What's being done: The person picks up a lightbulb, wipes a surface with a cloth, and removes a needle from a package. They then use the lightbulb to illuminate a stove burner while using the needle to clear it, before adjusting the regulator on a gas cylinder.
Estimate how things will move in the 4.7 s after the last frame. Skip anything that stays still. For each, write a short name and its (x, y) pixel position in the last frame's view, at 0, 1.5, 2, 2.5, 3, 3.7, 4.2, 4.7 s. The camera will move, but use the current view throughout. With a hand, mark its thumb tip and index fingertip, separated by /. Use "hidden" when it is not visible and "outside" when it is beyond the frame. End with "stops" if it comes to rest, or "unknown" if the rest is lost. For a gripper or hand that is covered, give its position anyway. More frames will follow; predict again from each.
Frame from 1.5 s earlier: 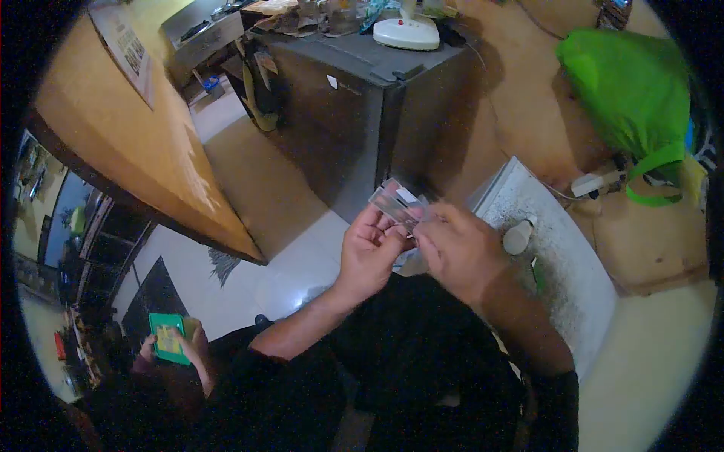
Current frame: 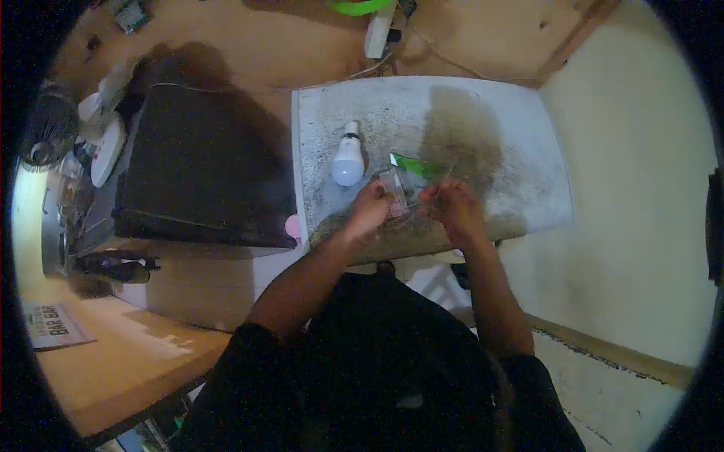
bunch of thin metal cleaning needles: (443, 184) (362, 212) (353, 204) (353, 201) (349, 201) (354, 203) (354, 244) (372, 262)
left hand: (391, 195)/(392, 185) (296, 170)/(304, 170) (317, 245)/(291, 222) (353, 250)/(333, 235) (358, 241)/(340, 223) (357, 242)/(347, 237) (325, 242)/(323, 233) (326, 237)/(325, 234)
right hand: (444, 184)/(440, 187) (363, 201)/(339, 168) (348, 186)/(330, 156) (343, 176)/(334, 149) (344, 179)/(340, 151) (352, 179)/(351, 152) (367, 220)/(356, 203) (360, 239)/(363, 240)

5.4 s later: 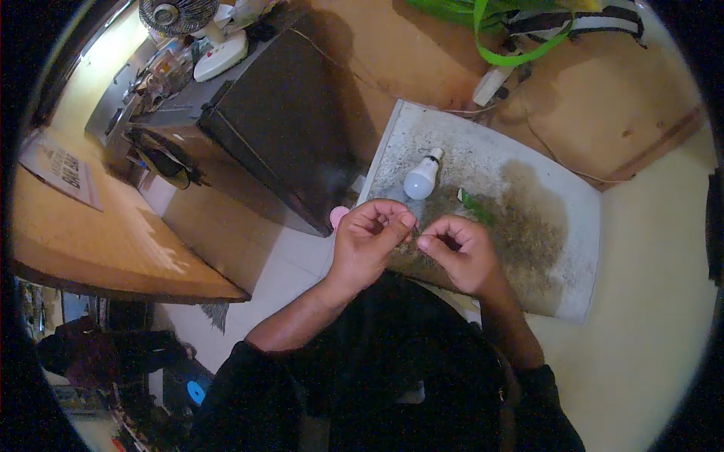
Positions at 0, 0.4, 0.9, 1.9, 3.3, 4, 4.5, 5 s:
bunch of thin metal cleaning needles: (422, 243) (421, 256) (405, 252) (399, 222) (481, 179) (480, 186) (489, 186) (510, 170)
left hand: (407, 216)/(405, 216) (410, 219)/(408, 210) (388, 211)/(389, 203) (390, 205)/(384, 190) (472, 151)/(466, 135) (479, 168)/(475, 154) (476, 138)/(468, 121) (501, 139)/(498, 124)
right hand: (421, 242)/(424, 241) (422, 242)/(424, 243) (404, 232)/(406, 235) (409, 238)/(413, 230) (486, 187)/(477, 180) (486, 186)/(478, 187) (507, 180)/(504, 172) (520, 187)/(551, 159)

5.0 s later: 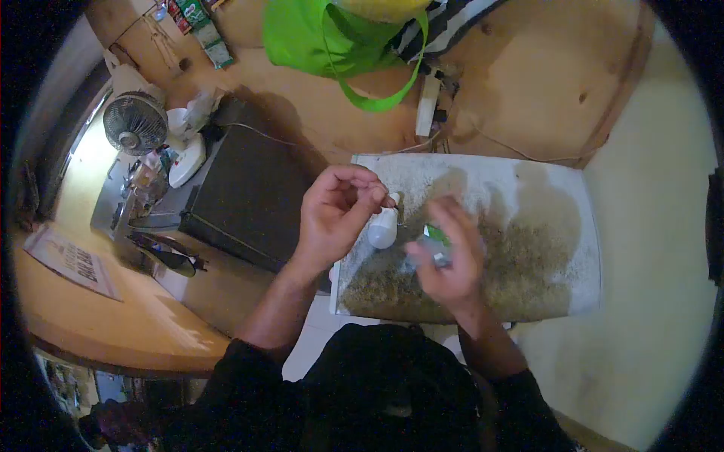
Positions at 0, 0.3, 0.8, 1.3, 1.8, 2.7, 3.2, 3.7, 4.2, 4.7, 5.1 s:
white LED lightbulb: (384, 224) (384, 224) (384, 224) (384, 224) (384, 224) (384, 224) (327, 252) (272, 279) (154, 299) (118, 272) (108, 259)
bunch of thin metal cleaning needles: (398, 217) (390, 209) (386, 208) (383, 204) (382, 214) (430, 198) hidden hidden hidden hidden hidden
left hand: (379, 193)/(372, 180) (378, 188)/(367, 174) (368, 182)/(359, 172) (364, 186)/(352, 175) (355, 190)/(349, 182) (368, 178)/(363, 172) (399, 200)/(397, 196) (269, 257)/(258, 242) (140, 289)/(136, 291) (106, 264)/(104, 268) (99, 256)/(96, 259)
right hand: (419, 228)/(442, 188) (399, 232)/(401, 206) (407, 226)/(395, 214) (398, 217)/(393, 205) (397, 221)/(394, 218) (414, 196)/(411, 196) (441, 230)/(444, 236) (320, 269)/(325, 266) (177, 302)/(180, 302) (140, 267)/(141, 267) (122, 243)/(124, 243)

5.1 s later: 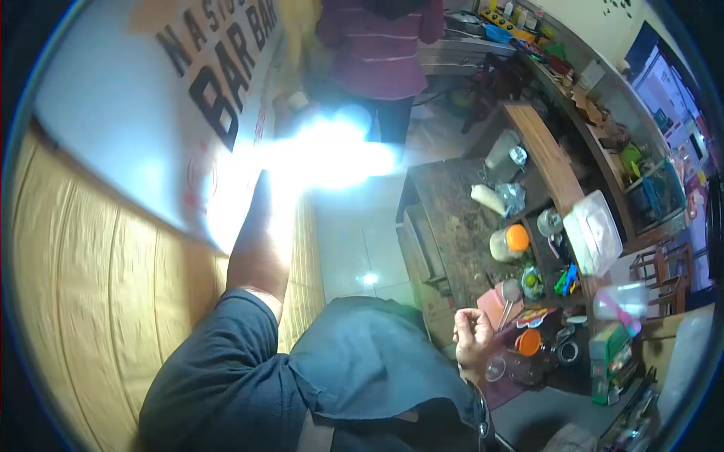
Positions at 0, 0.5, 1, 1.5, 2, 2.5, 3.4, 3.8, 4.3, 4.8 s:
white LED lightbulb: (322, 136) (291, 49) (306, 3) outside outside (350, 0) hidden hidden hidden hidden
bunch of thin metal cleaning needles: hidden (357, 102) (377, 83) (363, 55) (356, 5) (363, 22) hidden hidden hidden hidden
left hand: (313, 111)/(291, 96) (297, 19)/(278, 11) outside outside outside outside unknown
right hand: (460, 314)/(461, 316) (368, 100)/(370, 102) (374, 83)/(375, 84) (360, 54)/(362, 55) (360, 3)/(360, 2) (364, 21)/(365, 22) (364, 24)/(363, 25) (365, 29)/(363, 30) stops

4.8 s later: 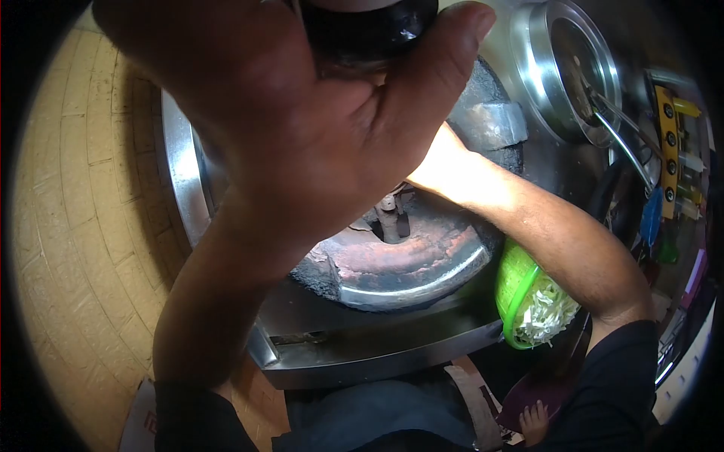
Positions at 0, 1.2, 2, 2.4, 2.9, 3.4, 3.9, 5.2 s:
right hand: (381, 141)/(373, 134) (386, 138)/(371, 130) (360, 141)/(355, 99) (359, 141)/(352, 106) (373, 143)/(368, 135) (375, 135)/(363, 124) (372, 143)/(362, 133) (370, 148)/(365, 142)

